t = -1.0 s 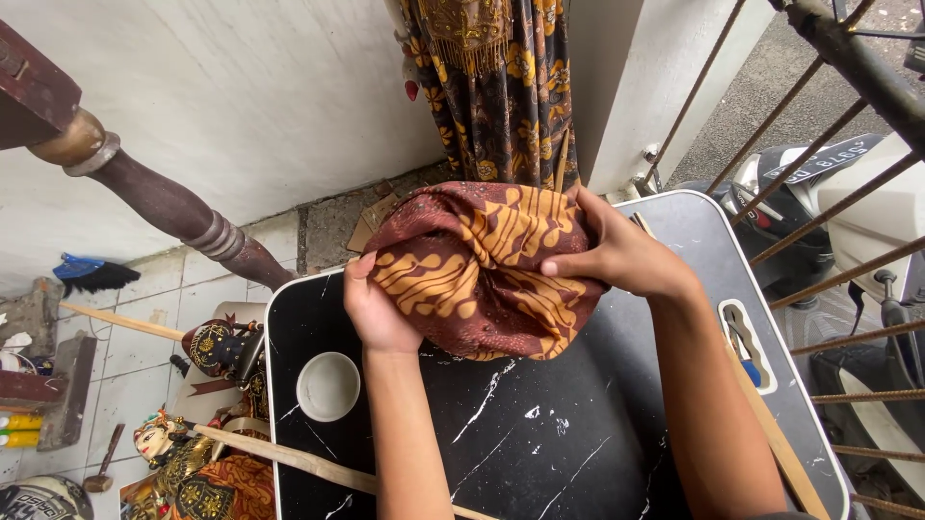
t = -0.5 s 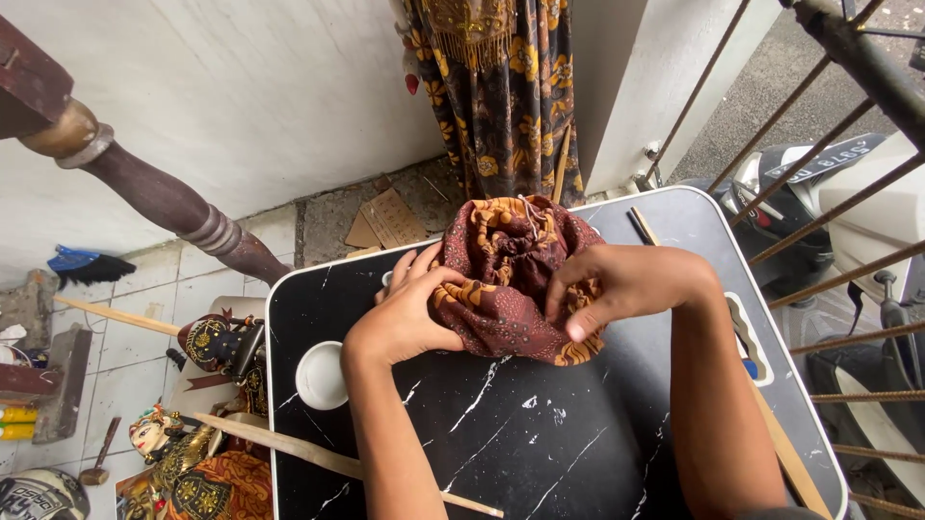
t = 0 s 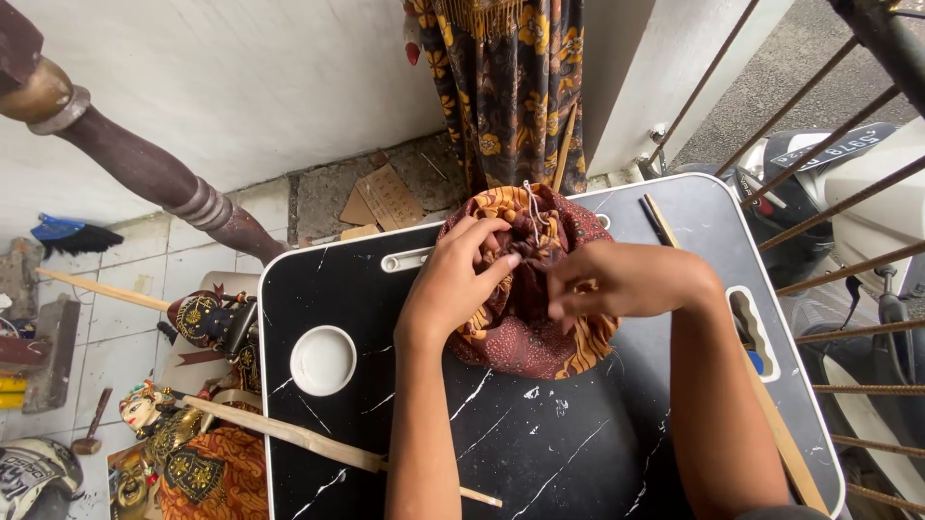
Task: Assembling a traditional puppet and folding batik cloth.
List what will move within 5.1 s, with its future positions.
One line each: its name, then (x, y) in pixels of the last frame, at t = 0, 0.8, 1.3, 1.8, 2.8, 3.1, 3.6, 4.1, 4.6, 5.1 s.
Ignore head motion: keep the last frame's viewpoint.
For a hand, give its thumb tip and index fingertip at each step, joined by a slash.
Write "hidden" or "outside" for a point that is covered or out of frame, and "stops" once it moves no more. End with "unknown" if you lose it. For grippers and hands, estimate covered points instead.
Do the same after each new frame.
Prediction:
maroon and orange batik cloth: (528, 283) (507, 282) (509, 275) (510, 275) (523, 296) (526, 298) (534, 256) (521, 212) (504, 262) (516, 262)
left hand: (512, 263)/(508, 228) (493, 250)/(486, 207) (464, 260)/(468, 207) (454, 251)/(463, 213) (470, 222)/(455, 207) (512, 282)/(516, 257) (529, 270)/(500, 230) (479, 246)/(498, 221) (432, 244)/(444, 260) (401, 218)/(398, 203)
right hand: (552, 313)/(556, 325) (540, 265)/(530, 244) (559, 249)/(555, 247) (616, 171)/(655, 125) (558, 202)/(548, 180) (572, 290)/(585, 239) (593, 179)/(588, 150) (601, 182)/(578, 153) (569, 196)/(578, 224) (607, 159)/(591, 158)

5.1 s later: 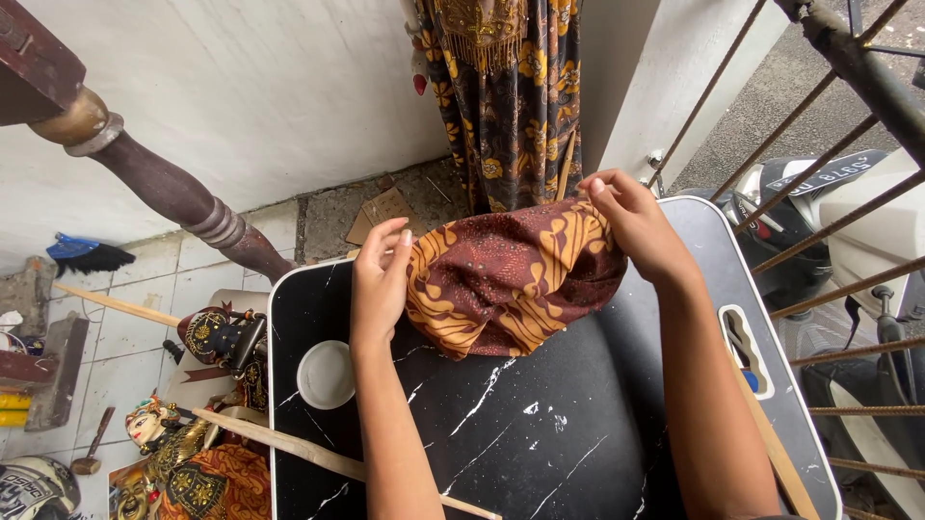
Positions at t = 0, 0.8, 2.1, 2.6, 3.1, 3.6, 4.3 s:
maroon and orange batik cloth: (513, 277) (535, 285) (524, 275) (517, 260) (522, 254) (546, 260) (546, 260)
left hand: (406, 235)/(403, 222) (465, 255)/(461, 238) (507, 276)/(502, 240) (509, 279)/(510, 244) (476, 178)/(491, 183) (538, 122)/(562, 161) outside
right hand: (598, 182)/(583, 181) (559, 207)/(551, 201) (543, 300)/(519, 264) (529, 231)/(521, 220) (538, 183)/(526, 177) (673, 113)/(641, 124) outside

